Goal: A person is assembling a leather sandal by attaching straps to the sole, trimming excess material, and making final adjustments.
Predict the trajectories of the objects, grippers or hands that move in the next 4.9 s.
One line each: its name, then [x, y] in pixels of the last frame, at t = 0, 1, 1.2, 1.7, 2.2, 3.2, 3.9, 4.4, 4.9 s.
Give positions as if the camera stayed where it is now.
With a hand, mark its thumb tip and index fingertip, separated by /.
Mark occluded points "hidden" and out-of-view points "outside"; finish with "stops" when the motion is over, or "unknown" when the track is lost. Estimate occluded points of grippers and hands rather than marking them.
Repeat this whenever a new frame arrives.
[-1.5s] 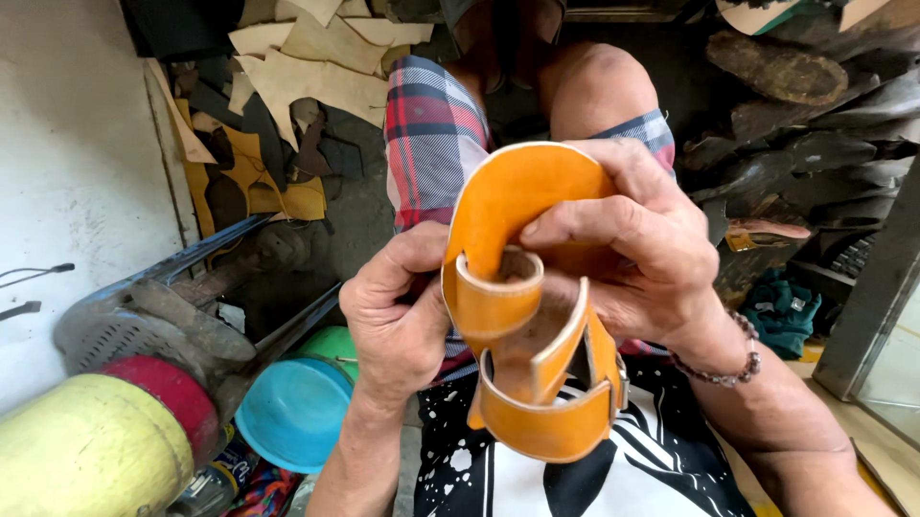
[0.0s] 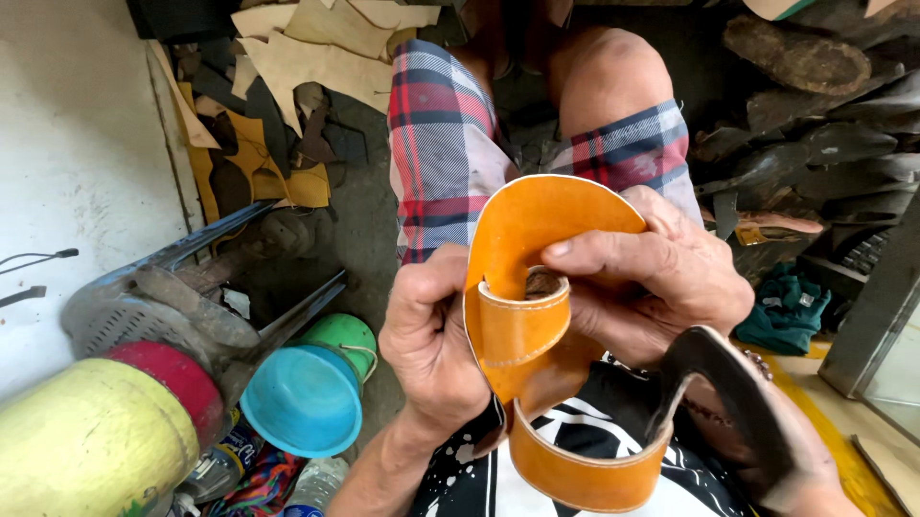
orange leather sandal: [549, 319] [581, 294] [575, 287] [552, 285] [536, 283] [545, 289] [550, 286] [554, 265] [563, 234]
left hand: [474, 290]/[480, 284] [519, 274]/[539, 261] [518, 275]/[532, 255] [511, 262]/[520, 258] [482, 254]/[491, 244] [492, 260]/[500, 255] [488, 266]/[493, 262] [482, 225]/[494, 227] [477, 223]/[495, 210]
right hand: [544, 290]/[561, 248] [589, 288]/[605, 250] [606, 272]/[608, 277] [557, 223]/[561, 232] [551, 229]/[551, 230] [539, 248]/[549, 227] [537, 250]/[551, 226] [549, 207]/[555, 177] [563, 163]/[582, 126]

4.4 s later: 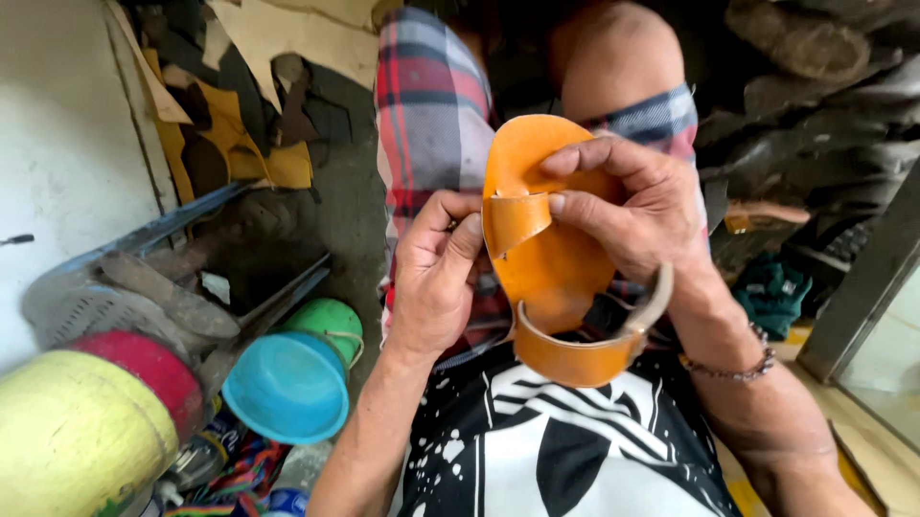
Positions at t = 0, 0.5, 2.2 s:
orange leather sandal: [553, 258] [563, 225] [340, 146]
left hand: [478, 216]/[489, 217] [472, 212]/[491, 198] [236, 91]/[340, 33]
right hand: [549, 196]/[556, 163] [564, 149]/[585, 108] outside

